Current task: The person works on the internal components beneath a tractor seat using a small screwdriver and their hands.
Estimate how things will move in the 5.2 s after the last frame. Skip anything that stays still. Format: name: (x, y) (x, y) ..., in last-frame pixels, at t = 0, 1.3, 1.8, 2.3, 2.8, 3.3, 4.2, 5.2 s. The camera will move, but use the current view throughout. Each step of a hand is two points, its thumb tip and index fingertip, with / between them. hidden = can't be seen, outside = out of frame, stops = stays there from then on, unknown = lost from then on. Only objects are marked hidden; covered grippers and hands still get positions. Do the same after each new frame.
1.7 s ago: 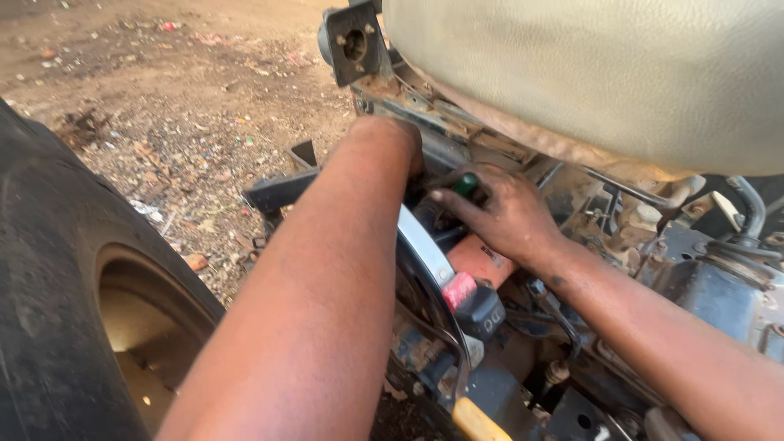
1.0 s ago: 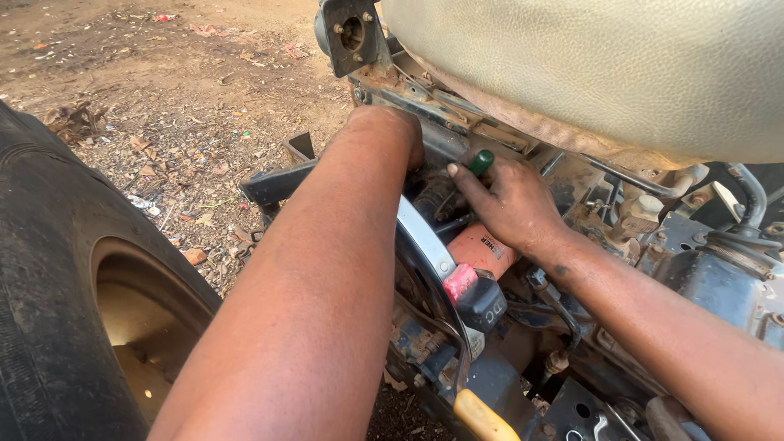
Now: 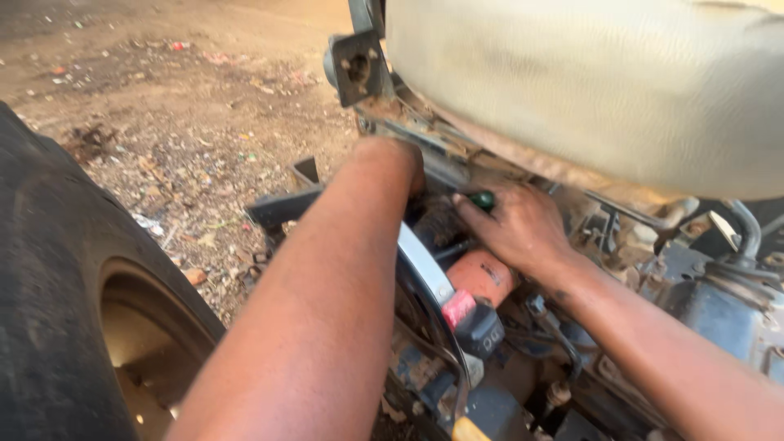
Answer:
green-handled screwdriver: (479, 200) (480, 220) (482, 221) (483, 219) (483, 220) (490, 217) (490, 212) (507, 193)
right hand: (459, 205)/(466, 196) (453, 221)/(458, 210) (456, 225)/(462, 217) (458, 225)/(466, 224) (458, 231)/(463, 224) (461, 225)/(468, 225) (461, 217)/(472, 215) (468, 187)/(479, 184)

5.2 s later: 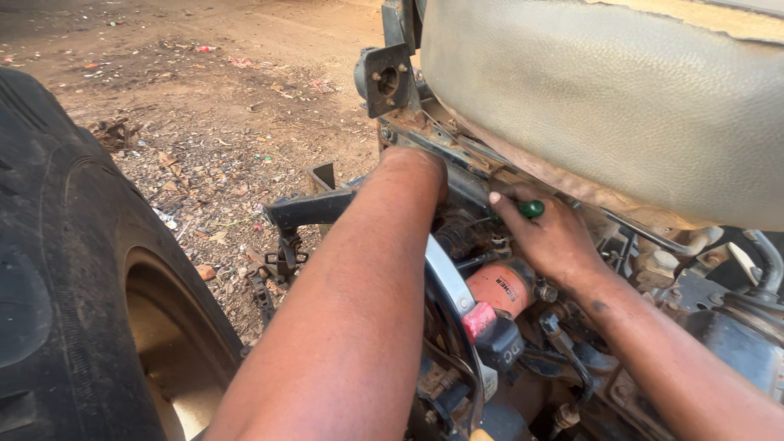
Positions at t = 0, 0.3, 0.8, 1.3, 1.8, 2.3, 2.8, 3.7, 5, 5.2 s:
green-handled screwdriver: (527, 209) (496, 227) (519, 218) (514, 220) (508, 224) (516, 219) stops
right hand: (489, 201)/(499, 199) (471, 228)/(478, 219) (487, 216)/(491, 224) (482, 220)/(483, 225) (480, 222)/(480, 215) (484, 226)/(489, 221) (479, 230)/(483, 223) (482, 225)/(491, 223) (484, 221)/(493, 220) (479, 224)/(485, 224)

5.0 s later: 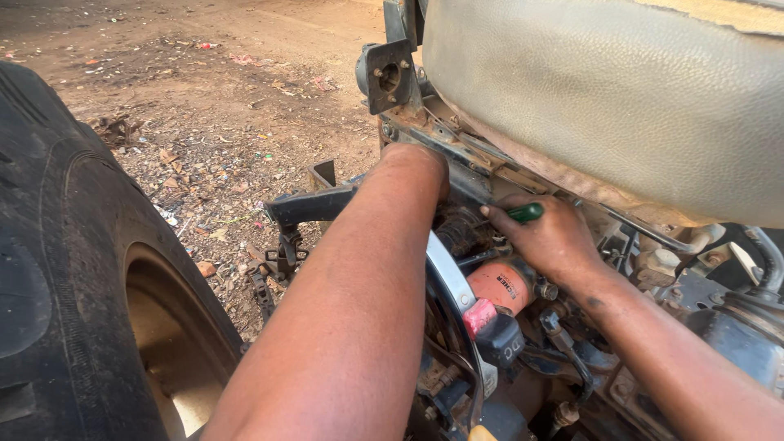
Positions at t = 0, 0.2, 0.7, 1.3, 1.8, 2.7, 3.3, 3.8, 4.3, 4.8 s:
green-handled screwdriver: (522, 213) (517, 216) (524, 214) (522, 213) (501, 229) (509, 222) (492, 234) (506, 229) (491, 236) (510, 229)
right hand: (486, 218)/(494, 217) (480, 222)/(486, 221) (486, 216)/(495, 217) (481, 219)/(489, 219) (475, 235)/(481, 227) (476, 228)/(483, 224) (465, 241)/(470, 237) (469, 228)/(474, 227) (462, 237)/(470, 235) (474, 226)/(481, 232)

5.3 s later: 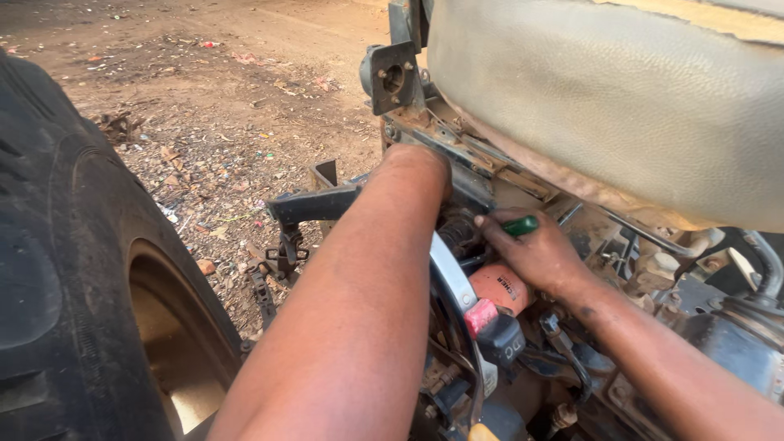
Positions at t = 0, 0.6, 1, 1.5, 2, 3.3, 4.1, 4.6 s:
green-handled screwdriver: (516, 227) (503, 233) (487, 241) (494, 235) (495, 236) (510, 225) (516, 221) (509, 225)
right hand: (478, 226)/(484, 238) (468, 233)/(478, 240) (456, 241)/(462, 243) (464, 238)/(468, 242) (461, 237)/(467, 247) (476, 222)/(481, 223) (481, 220)/(490, 226) (478, 222)/(487, 231)

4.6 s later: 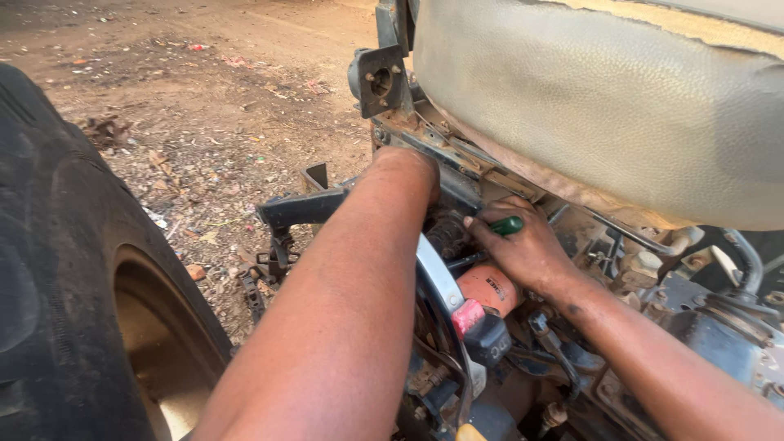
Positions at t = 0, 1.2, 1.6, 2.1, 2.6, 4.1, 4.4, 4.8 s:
green-handled screwdriver: (502, 227) (506, 222) (502, 224) (505, 225) (500, 226) (497, 214) (502, 207) (506, 213)
right hand: (471, 224)/(480, 233) (476, 220)/(487, 228) (472, 225)/(484, 232) (474, 223)/(481, 230) (469, 227)/(483, 239) (474, 219)/(489, 225) (475, 217)/(489, 226) (477, 215)/(487, 217)

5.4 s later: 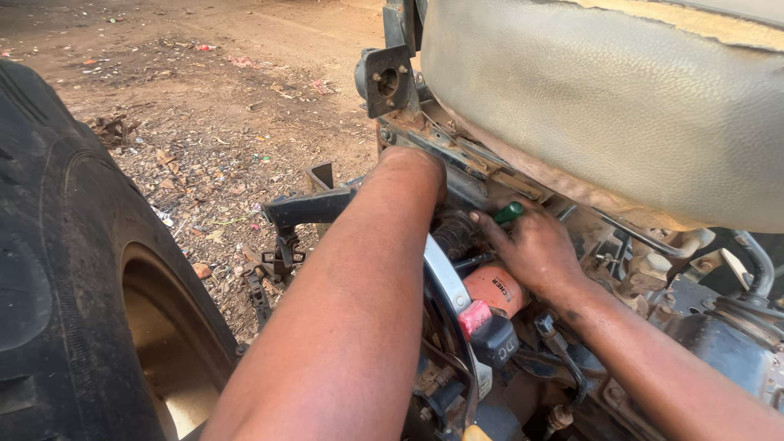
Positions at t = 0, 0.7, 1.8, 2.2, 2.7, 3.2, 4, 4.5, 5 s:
green-handled screwdriver: (505, 216) (512, 208) (508, 216) (510, 209) (513, 212) (519, 209) (519, 208) (512, 211) (509, 213)
right hand: (479, 221)/(487, 212) (483, 217)/(512, 235) (481, 222)/(486, 216) (478, 216)/(489, 217) (482, 215)/(497, 219) (486, 211)/(497, 216) (486, 212)/(507, 223) (484, 216)/(500, 222) (482, 218)/(492, 219)

